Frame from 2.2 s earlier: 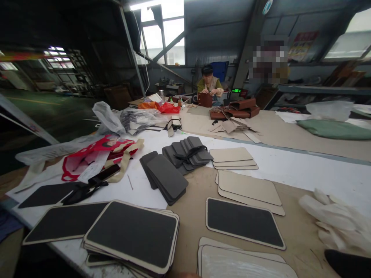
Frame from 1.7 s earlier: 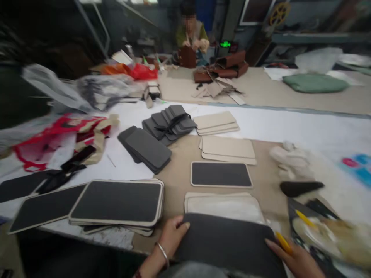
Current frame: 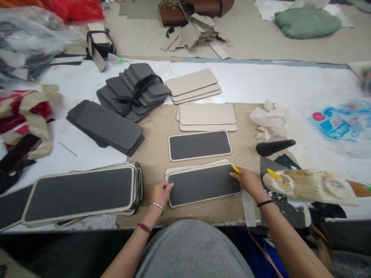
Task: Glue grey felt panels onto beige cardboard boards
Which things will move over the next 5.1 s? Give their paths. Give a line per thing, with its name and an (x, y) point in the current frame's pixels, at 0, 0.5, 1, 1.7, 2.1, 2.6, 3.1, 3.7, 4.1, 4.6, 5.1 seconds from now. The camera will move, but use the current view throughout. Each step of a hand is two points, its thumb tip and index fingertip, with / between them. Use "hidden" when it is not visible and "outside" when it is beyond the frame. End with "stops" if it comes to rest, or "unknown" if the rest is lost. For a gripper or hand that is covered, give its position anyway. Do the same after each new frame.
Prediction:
yellow-handled glue brush: (237, 170) (235, 170) (239, 169) (242, 174) (237, 175) (236, 175) (237, 175) (253, 179) (216, 176) (130, 189) (185, 179)
grey felt panel: (204, 185) (202, 186) (203, 187) (202, 187) (196, 188) (196, 187) (198, 189) (204, 193) (135, 211) (33, 220) (41, 214)
beige cardboard board: (204, 186) (204, 186) (204, 186) (204, 186) (204, 186) (204, 186) (196, 192) (203, 198) (120, 223) (22, 227) (42, 214)
left hand: (172, 184)/(170, 192) (172, 184)/(170, 192) (173, 184)/(169, 192) (167, 189)/(165, 186) (166, 186)/(163, 195) (167, 186)/(163, 194) (165, 186)/(161, 195) (167, 189)/(167, 197) (79, 203)/(83, 210) outside (35, 221)/(45, 202)
right hand: (231, 173)/(233, 172) (232, 173)/(233, 172) (233, 173)/(239, 173) (232, 177)/(237, 182) (228, 178)/(234, 182) (227, 178)/(233, 183) (228, 179)/(235, 182) (239, 181)/(249, 187) (197, 177)/(212, 182) (109, 184)/(123, 185) (176, 163)/(176, 169)

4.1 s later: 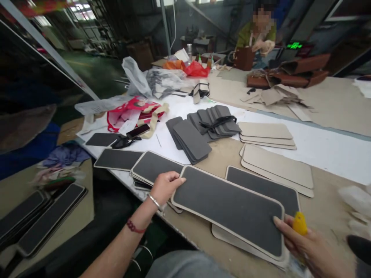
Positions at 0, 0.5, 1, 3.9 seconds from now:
yellow-handled glue brush: (300, 232) (206, 191) (261, 212) (292, 247)
grey felt panel: (228, 208) (159, 174) (169, 173) (169, 173)
beige cardboard board: (228, 209) (157, 175) (169, 174) (169, 174)
left hand: (186, 179)/(180, 185) (140, 158)/(135, 161) (161, 176)/(163, 168) (217, 233)/(221, 227)
right hand: (274, 218)/(288, 235) (193, 178)/(200, 184) (259, 192)/(247, 198) (295, 244)/(295, 246)

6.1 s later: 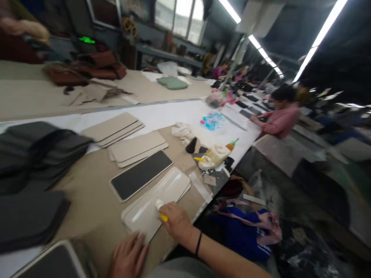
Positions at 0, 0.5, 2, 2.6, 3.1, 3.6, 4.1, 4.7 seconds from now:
yellow-handled glue brush: (163, 214) (182, 192) (145, 224) (168, 184) (169, 209) (157, 232) (163, 190) (189, 180)
left hand: (139, 251)/(144, 240) (138, 253)/(140, 244) stops
right hand: (157, 221)/(157, 218) (179, 193)/(179, 192) (146, 218)/(147, 220) (164, 184)/(165, 186) (171, 202)/(169, 200) (156, 231)/(154, 231) (157, 192)/(159, 191) (184, 180)/(187, 180)

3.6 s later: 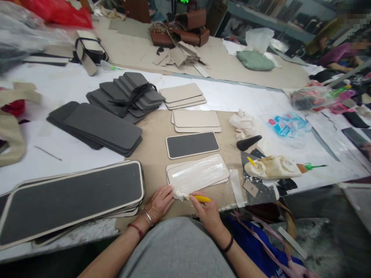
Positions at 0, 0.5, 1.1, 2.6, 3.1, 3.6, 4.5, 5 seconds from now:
yellow-handled glue brush: (194, 198) (210, 169) (238, 176) (179, 129) (144, 131) (159, 128) (237, 179) (225, 163)
grey felt panel: (101, 125) (101, 125) (101, 125) (101, 125) (101, 124) (113, 122) (208, 182) (204, 174)
left hand: (172, 199)/(175, 193) (171, 199)/(175, 194) (172, 199)/(176, 193) (169, 191)/(174, 190) unknown
right hand: (194, 197)/(192, 195) (206, 167)/(205, 168) (234, 173)/(234, 174) (175, 129)/(175, 133) (133, 136)/(136, 129) (154, 129)/(152, 130) (230, 179)/(230, 181) (223, 165)/(224, 164)

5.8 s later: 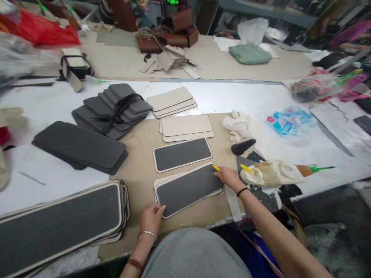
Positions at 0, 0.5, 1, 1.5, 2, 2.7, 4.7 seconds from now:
yellow-handled glue brush: (218, 170) (217, 168) (216, 168) (221, 168) (222, 169) (218, 173) (225, 176)
grey felt panel: (190, 189) (190, 190) (189, 191) (191, 188) (186, 189) (182, 192) (165, 200)
beige cardboard board: (190, 190) (190, 190) (190, 190) (190, 190) (190, 190) (183, 193) (169, 198)
left hand: (164, 206)/(161, 214) (165, 205)/(161, 212) (164, 204)/(160, 212) (163, 204)/(161, 211) (156, 199)/(156, 201) (155, 198)/(152, 208) (113, 211)/(110, 225)
right hand: (216, 173)/(217, 172) (215, 173)/(217, 172) (214, 174)/(216, 172) (215, 173)/(220, 172) (214, 173)/(218, 176) (212, 178)/(217, 180) (207, 179)/(216, 180)

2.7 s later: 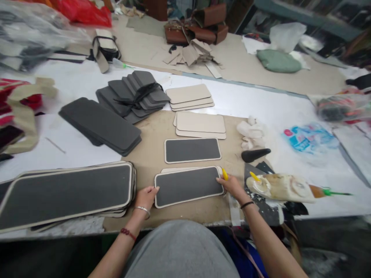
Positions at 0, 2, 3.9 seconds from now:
yellow-handled glue brush: (225, 176) (238, 179) (171, 177)
grey felt panel: (189, 186) (181, 187) (48, 195)
beige cardboard board: (189, 187) (181, 188) (48, 196)
left hand: (163, 186)/(157, 195) (130, 188)/(124, 200) (28, 215)/(45, 200)
right hand: (219, 179)/(224, 183) (219, 178)/(226, 182) (166, 163)/(166, 171)

